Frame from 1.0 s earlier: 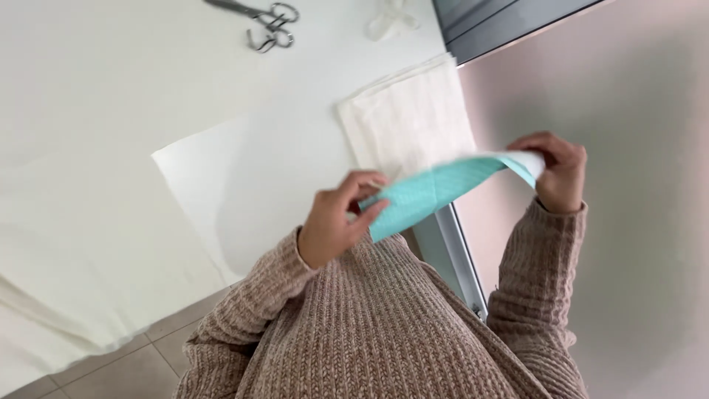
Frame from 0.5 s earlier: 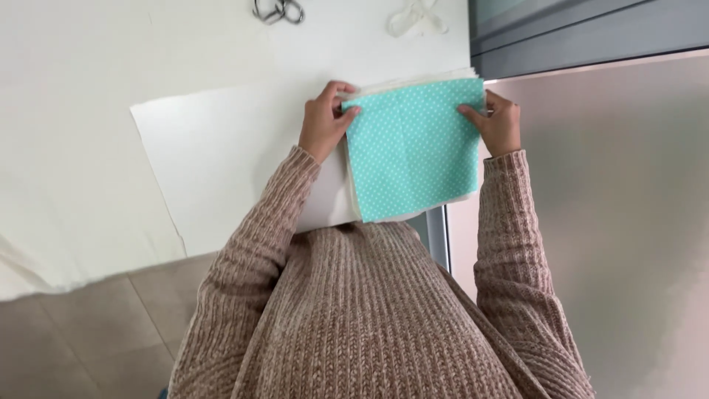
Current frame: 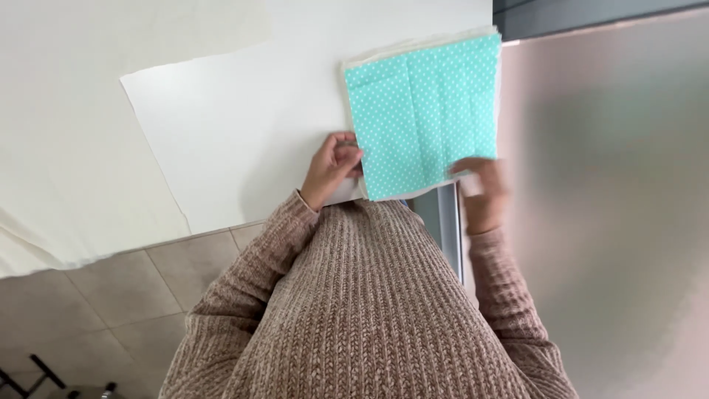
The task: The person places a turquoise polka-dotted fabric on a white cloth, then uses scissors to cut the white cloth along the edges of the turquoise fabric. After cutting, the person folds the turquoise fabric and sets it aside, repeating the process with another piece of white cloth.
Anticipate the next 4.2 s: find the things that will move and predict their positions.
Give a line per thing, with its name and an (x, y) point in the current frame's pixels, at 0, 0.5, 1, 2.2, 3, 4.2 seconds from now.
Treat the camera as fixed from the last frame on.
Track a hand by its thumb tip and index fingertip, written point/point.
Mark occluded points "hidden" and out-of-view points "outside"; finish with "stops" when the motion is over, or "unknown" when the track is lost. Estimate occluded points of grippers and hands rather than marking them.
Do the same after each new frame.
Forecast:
turquoise polka-dotted fabric: (423, 116) (416, 104) (415, 130) (139, 103) (132, 115) (264, 42)
cut white cloth square: (421, 114) (411, 104) (416, 94) stops
large white cloth sheet: (67, 111) (67, 111) (67, 111) outside (72, 20) (72, 20)
left hand: (358, 150)/(351, 136) (357, 166)/(357, 167) (382, 121)/(379, 123) (74, 113)/(54, 92) (60, 107)/(82, 122) outside/(184, 11)
right hand: (448, 166)/(456, 163) (375, 183)/(379, 179) (383, 195)/(389, 188) (300, 63)/(306, 22) outside (327, 68)/(331, 38)

